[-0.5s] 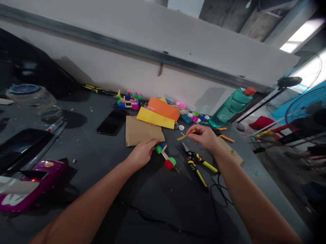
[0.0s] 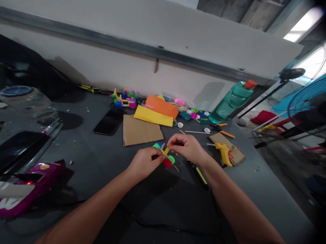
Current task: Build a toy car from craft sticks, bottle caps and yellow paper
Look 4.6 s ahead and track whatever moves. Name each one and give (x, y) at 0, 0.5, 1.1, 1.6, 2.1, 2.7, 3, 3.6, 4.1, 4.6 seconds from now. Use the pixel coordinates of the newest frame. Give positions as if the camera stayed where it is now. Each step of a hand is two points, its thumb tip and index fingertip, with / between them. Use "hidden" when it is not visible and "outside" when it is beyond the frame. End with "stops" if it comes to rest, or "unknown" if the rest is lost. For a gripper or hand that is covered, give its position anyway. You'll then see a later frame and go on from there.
left hand: (164, 156)/(164, 159) (157, 152)/(157, 157) (155, 157)/(166, 156) stops

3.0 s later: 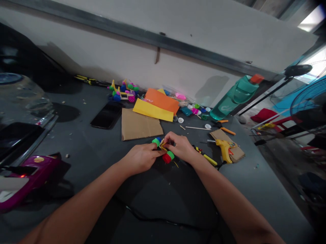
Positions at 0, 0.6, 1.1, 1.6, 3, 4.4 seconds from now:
left hand: (156, 155)/(166, 153) (155, 155)/(166, 152) (155, 155)/(166, 153) (154, 154)/(165, 153) (155, 147)/(157, 141) (155, 148)/(158, 142)
right hand: (166, 145)/(165, 144) (164, 145)/(165, 143) (164, 145)/(163, 145) (165, 145)/(163, 145) (162, 145)/(161, 145) (162, 146)/(160, 149)

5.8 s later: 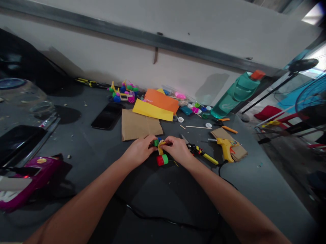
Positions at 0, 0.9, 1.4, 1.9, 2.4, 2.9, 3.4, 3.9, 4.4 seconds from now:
left hand: (155, 147)/(157, 142) (155, 149)/(158, 143) (156, 152)/(159, 143) (156, 152)/(158, 143) (155, 152)/(159, 143) (150, 145)/(158, 137) (160, 147)/(160, 139) (159, 146)/(160, 140) (161, 146)/(164, 139)
right hand: (161, 146)/(162, 146) (159, 150)/(161, 154) (158, 154)/(160, 154) (160, 150)/(162, 154) (160, 148)/(163, 153) (165, 147)/(164, 146) (164, 146)/(164, 146) stops

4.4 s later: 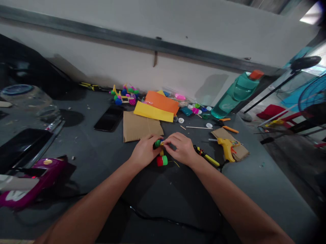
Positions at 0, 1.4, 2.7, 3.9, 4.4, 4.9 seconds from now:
yellow hot glue gun: (226, 145) (226, 145) (226, 143) (174, 153) stops
craft-stick toy car with bottle cap wheels: (161, 154) (160, 153) (158, 147) stops
left hand: (162, 146)/(164, 140) (154, 152)/(163, 151) (159, 146)/(159, 147) stops
right hand: (166, 145)/(164, 145) (163, 149)/(163, 149) (220, 147)/(228, 148) (174, 160)/(177, 163) stops

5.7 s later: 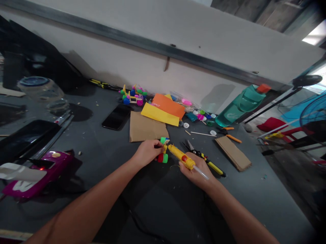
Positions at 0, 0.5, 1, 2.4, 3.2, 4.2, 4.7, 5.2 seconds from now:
yellow hot glue gun: (182, 157) (183, 157) (180, 158) (182, 158) (184, 157) (202, 148) hidden hidden
right hand: (182, 162)/(186, 166) (182, 161)/(186, 167) (180, 163)/(183, 167) (182, 163)/(186, 167) (184, 162)/(187, 167) (204, 149)/(201, 158) unknown

